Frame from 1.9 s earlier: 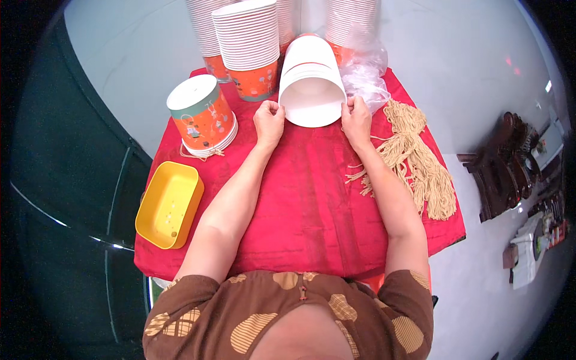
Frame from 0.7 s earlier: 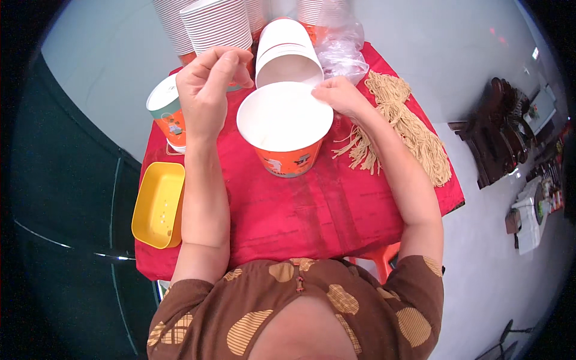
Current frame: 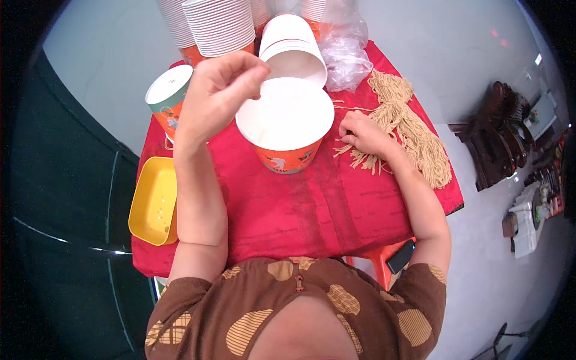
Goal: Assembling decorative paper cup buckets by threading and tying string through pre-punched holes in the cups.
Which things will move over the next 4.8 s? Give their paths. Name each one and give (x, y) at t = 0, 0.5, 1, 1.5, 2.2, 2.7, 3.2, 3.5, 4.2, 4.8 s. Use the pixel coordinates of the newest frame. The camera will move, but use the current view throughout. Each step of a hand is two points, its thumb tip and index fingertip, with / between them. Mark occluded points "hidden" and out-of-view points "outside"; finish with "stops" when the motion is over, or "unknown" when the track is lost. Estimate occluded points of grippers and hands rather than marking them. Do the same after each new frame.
orange patterned paper cup with white interior: (285, 125) (285, 124) (283, 111) (266, 122) stops
single piece of tan string: hidden (323, 163) (283, 165) (281, 122) (290, 117) (288, 111) (312, 136) (309, 139) (304, 136) (301, 135)
left hand: (260, 72)/(266, 73) (230, 103)/(251, 103) (235, 109)/(243, 100) (258, 132)/(249, 126) (294, 109)/(284, 120) (283, 103)/(273, 110) (277, 91)/(268, 96) (279, 91)/(267, 98) (280, 90)/(267, 97) (280, 120)/(289, 113)
right hand: (345, 139)/(346, 136) (329, 159)/(333, 159) (295, 162)/(298, 156) (290, 123)/(295, 121) (296, 119)/(303, 116) (296, 114)/(301, 115) (321, 141)/(327, 145) (318, 146)/(322, 147) (313, 141)/(318, 143) (307, 136)/(311, 137)

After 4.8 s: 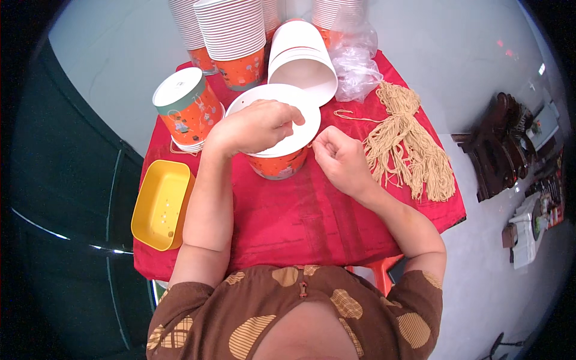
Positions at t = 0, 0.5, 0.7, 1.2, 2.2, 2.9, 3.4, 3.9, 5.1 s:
left hand: (291, 130)/(299, 123) (296, 140)/(303, 125) (304, 144)/(306, 133) (315, 140)/(309, 135) (296, 115)/(293, 111) (293, 120)/(292, 115) (297, 141)/(302, 137) (307, 146)/(306, 147) (303, 162)/(295, 164)
right hand: (317, 147)/(320, 148) (323, 146)/(325, 147) (326, 147)/(326, 148) (321, 145)/(322, 148) (324, 153)/(324, 156) (318, 148)/(319, 153) (311, 144)/(311, 148) (322, 133)/(315, 154) (315, 159)/(328, 174)

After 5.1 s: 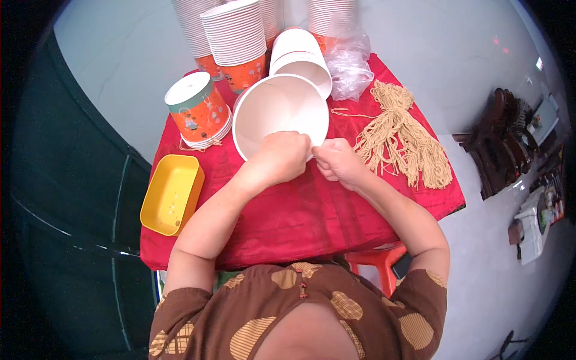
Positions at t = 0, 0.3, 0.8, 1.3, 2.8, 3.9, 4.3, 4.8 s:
orange patterned paper cup with white interior: (281, 119) (259, 126) (263, 137) (272, 132) (271, 129) stops
left hand: (302, 153)/(296, 155) (285, 151)/(279, 153) (293, 156)/(289, 159) (294, 154)/(290, 154) (296, 148)/(295, 138) (299, 149)/(299, 149) (303, 148)/(303, 152) (301, 151)/(302, 154)
right hand: (313, 150)/(326, 162) (293, 147)/(305, 154) (301, 152)/(306, 159) (310, 148)/(310, 146) (305, 150)/(303, 143) (308, 146)/(306, 141) (308, 145)/(301, 136) (302, 153)/(297, 146)

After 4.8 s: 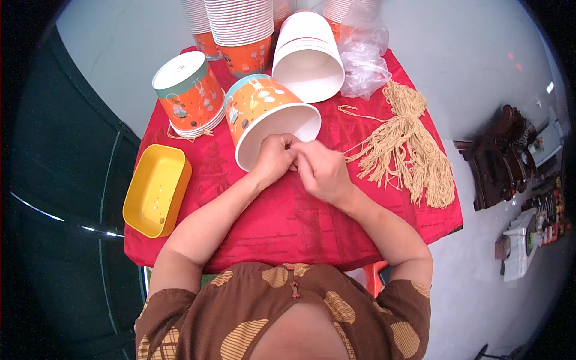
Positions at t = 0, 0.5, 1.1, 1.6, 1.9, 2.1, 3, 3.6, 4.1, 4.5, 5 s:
left hand: (301, 149)/(302, 152) (300, 150)/(299, 149) (299, 145)/(298, 149) (299, 147)/(298, 150) (299, 144)/(299, 147) (297, 149)/(297, 149) (299, 147)/(301, 141) (296, 147)/(293, 143) (299, 149)/(291, 145) (290, 145)/(288, 145) (288, 143)/(288, 145)
right hand: (302, 157)/(297, 148) (307, 149)/(304, 143) (310, 147)/(309, 139) (310, 146)/(310, 143) (308, 151)/(309, 148) (306, 152)/(307, 150) (309, 144)/(305, 140) (308, 140)/(304, 133) (306, 149)/(305, 144) (308, 151)/(308, 149) (303, 163)/(308, 164)

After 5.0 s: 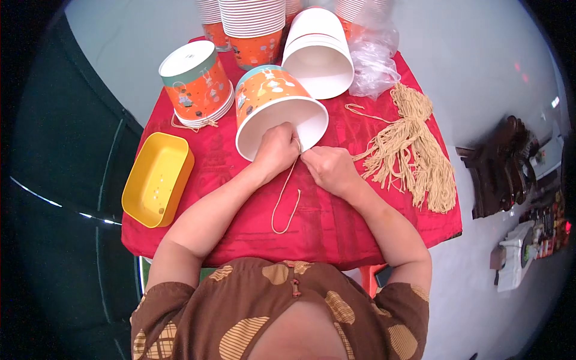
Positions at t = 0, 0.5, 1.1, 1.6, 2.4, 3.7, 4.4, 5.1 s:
left hand: (292, 138)/(292, 141) (287, 139)/(285, 140) (303, 139)/(300, 146) (300, 147)/(300, 149) (303, 148)/(300, 149) (305, 138)/(306, 144) (295, 142)/(299, 140) (300, 152)/(296, 152)
right hand: (307, 159)/(312, 160) (316, 153)/(313, 149) (314, 151)/(313, 148) (316, 150)/(317, 147) (322, 141)/(322, 136) (311, 150)/(315, 148) stops

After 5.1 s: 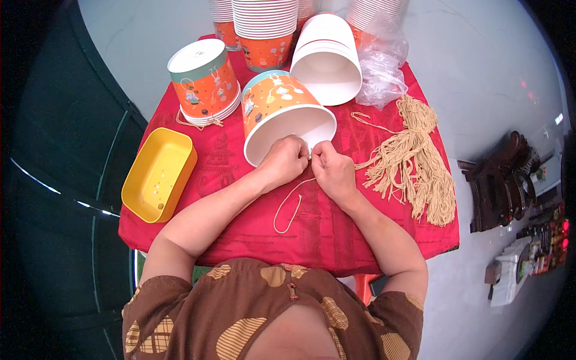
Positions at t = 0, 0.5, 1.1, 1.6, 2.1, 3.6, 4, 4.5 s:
single piece of tan string: (291, 193) (290, 194) (291, 193) (291, 193) (290, 193) (287, 198) (300, 183) (284, 197)
left hand: (303, 157)/(300, 157) (303, 155)/(301, 156) (302, 155)/(300, 154) (304, 155)/(300, 154) (304, 157)/(300, 159) (296, 151)/(293, 152) (316, 252)/(303, 241) outside
right hand: (314, 155)/(318, 152) (313, 157)/(316, 159) (314, 158)/(314, 155) (314, 157)/(312, 156) (312, 159)/(311, 157) (318, 166)/(313, 162) stops

